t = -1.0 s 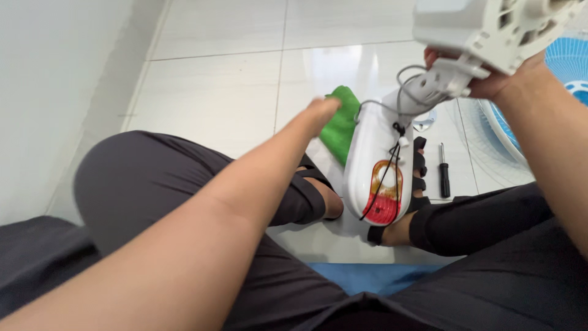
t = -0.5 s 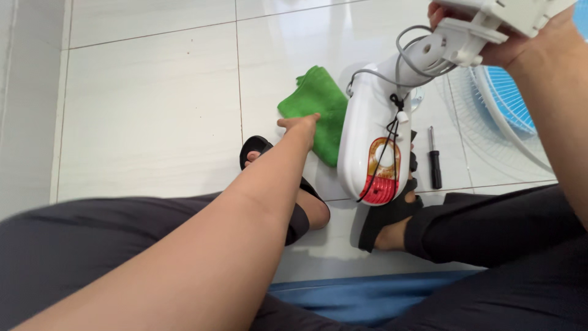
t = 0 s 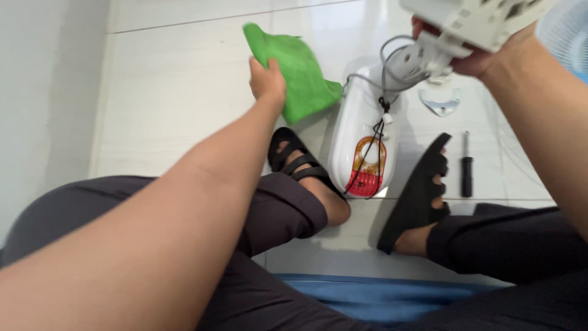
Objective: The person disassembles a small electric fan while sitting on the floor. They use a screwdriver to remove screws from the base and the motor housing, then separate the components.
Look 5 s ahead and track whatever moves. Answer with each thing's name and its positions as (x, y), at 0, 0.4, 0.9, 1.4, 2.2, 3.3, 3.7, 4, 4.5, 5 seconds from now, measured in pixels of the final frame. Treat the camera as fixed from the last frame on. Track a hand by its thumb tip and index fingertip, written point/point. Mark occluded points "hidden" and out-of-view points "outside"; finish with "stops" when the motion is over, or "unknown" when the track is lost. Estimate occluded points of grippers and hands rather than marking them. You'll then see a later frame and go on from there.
green cleaning cloth: (296, 74) (242, 47) (241, 48) (257, 46) (248, 57) (239, 131) (221, 130) stops
white fan body with motor and base: (409, 64) (364, 88) (362, 98) (360, 108) (358, 98) (360, 104) (361, 99) stops
left hand: (271, 60)/(264, 60) (204, 20)/(195, 19) (206, 21)/(202, 24) (215, 11)/(214, 19) (227, 23)/(224, 26) (253, 81)/(229, 60) (338, 23)/(336, 20) (339, 32)/(340, 17) stops
right hand: outside outside/(367, 11) (386, 19)/(362, 30) (383, 34)/(356, 45) (403, 36)/(380, 61) outside/(355, 29) (412, 9)/(359, 19) (414, 11)/(367, 14) (414, 9)/(365, 21) (415, 11)/(365, 13)

